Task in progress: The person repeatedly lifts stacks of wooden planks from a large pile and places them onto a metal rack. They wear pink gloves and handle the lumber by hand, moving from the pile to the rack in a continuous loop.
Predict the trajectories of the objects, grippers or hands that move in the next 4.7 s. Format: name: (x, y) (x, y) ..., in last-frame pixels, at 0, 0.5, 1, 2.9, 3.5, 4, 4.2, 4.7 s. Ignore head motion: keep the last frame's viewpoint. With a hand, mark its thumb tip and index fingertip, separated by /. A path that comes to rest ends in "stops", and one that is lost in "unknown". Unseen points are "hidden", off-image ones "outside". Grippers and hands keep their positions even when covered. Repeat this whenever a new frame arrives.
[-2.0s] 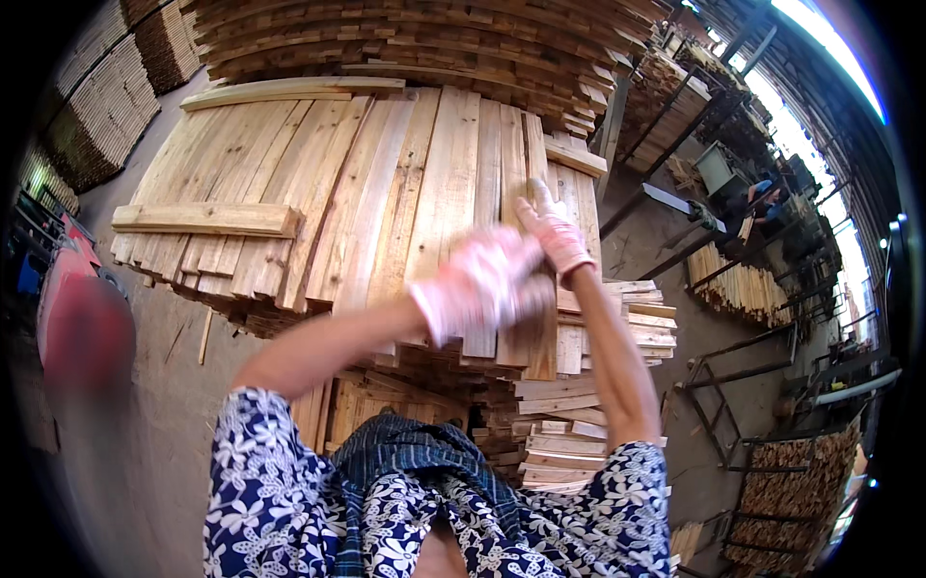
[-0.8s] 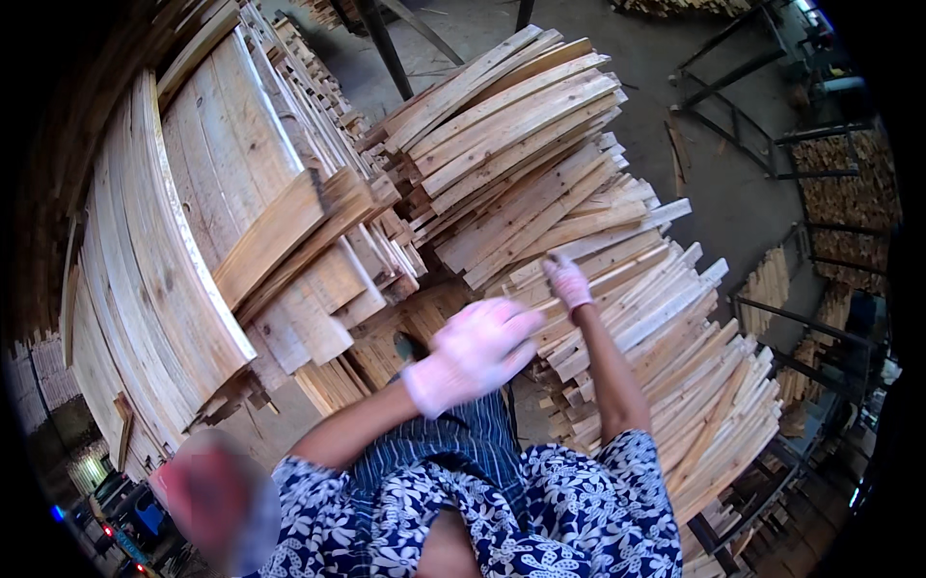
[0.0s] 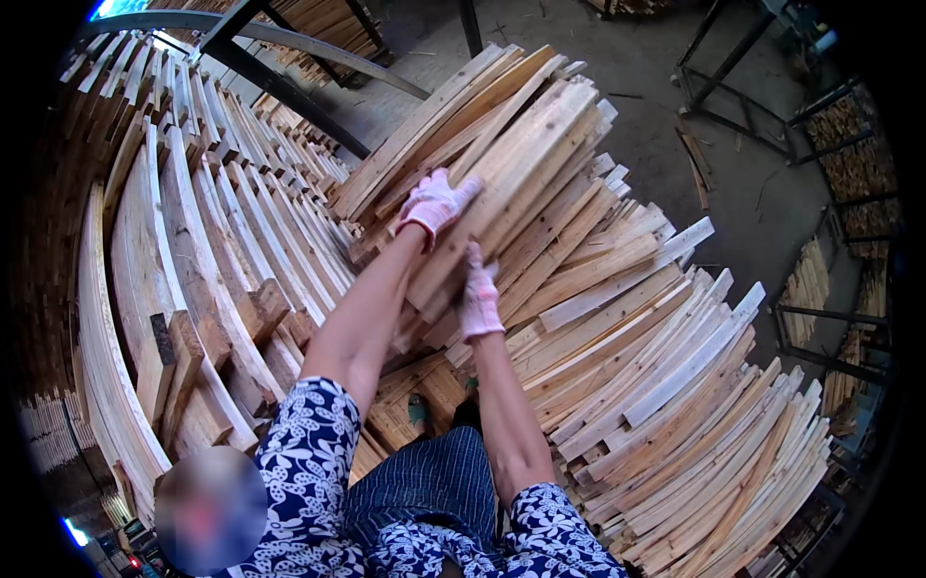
bundle of wooden planks: (503, 195) (518, 233) (483, 370) (139, 416) (148, 407) (138, 415) (135, 424) (127, 455)
narrow wooden slats: hidden hidden hidden hidden hidden hidden (118, 355) (101, 269)
left hand: (475, 184)/(436, 175) (519, 230)/(486, 229) (504, 377)/(490, 363) (97, 437)/(95, 420) (96, 431)/(91, 412) (108, 433)/(94, 409) (104, 449)/(94, 427) (119, 451)/(103, 437)
right hand: (464, 247)/(487, 256) (546, 288)/(545, 277) (552, 365)/(552, 346) (104, 360)/(96, 312) (99, 332)/(104, 315) (88, 378)/(78, 335) (93, 367)/(78, 323) (75, 287)/(74, 209)

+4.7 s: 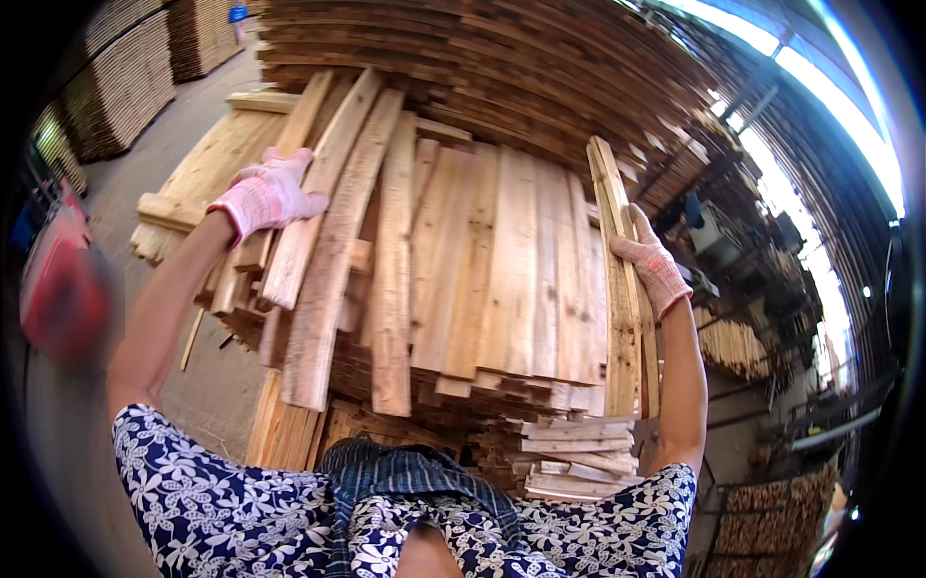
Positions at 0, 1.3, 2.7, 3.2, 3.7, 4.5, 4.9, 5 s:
bundle of wooden planks: (326, 224) (291, 199) (349, 164) (341, 175) (288, 160) (297, 173) (315, 165) (344, 160)
pair of rough wooden planks: hidden (363, 276) (416, 275) stops
narrow wooden slats: hidden hidden (411, 177) (608, 213) (647, 311) hidden hidden hidden
left hand: (319, 204)/(301, 156) (332, 187)/(316, 143) (340, 165)/(330, 134) (374, 177)/(352, 148) (273, 182)/(276, 132) (301, 178)/(311, 127) (317, 157)/(306, 122) (334, 151)/(322, 120)
right hand: (614, 243)/(629, 211) (389, 176)/(416, 141) (388, 123)/(411, 109) (592, 146)/(576, 138) (639, 280)/(649, 245) (543, 142)/(548, 129) (344, 106)/(345, 110) (355, 109)/(347, 115)

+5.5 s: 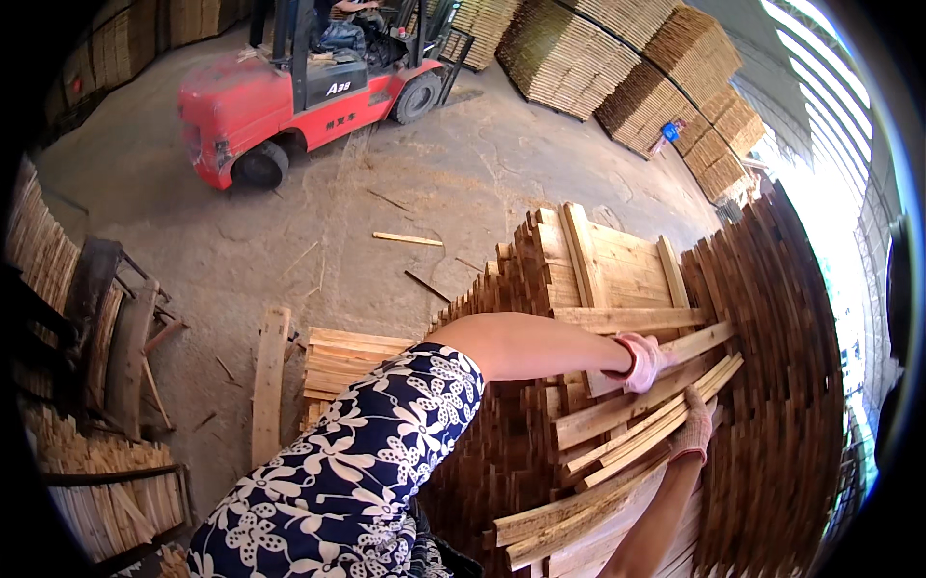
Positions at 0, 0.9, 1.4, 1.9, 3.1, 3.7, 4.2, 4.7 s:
bundle of wooden planks: (644, 368) (603, 326) (646, 308) (622, 258) (615, 267) (612, 258) stops
thin wooden strips: (658, 422) outside outside hidden hidden hidden hidden hidden
long wooden spacer strips: hidden hidden hidden hidden (677, 519) (691, 521) (652, 481) (668, 496)
single narrow wooden plank: hidden hidden hidden hidden hidden (660, 439) (493, 276) (427, 427)
left hand: (643, 397)/(672, 381) (615, 337)/(639, 320) (649, 322)/(673, 305) (620, 260)/(640, 252) (667, 245)/(661, 234) (675, 445)/(702, 404) (507, 284)/(503, 279) (439, 453)/(441, 442)
right hand: (696, 404)/(709, 402) outside outside (651, 369)/(676, 369) (704, 471)/(730, 444) (713, 464)/(740, 435) (639, 487)/(663, 461) (663, 486)/(681, 463)

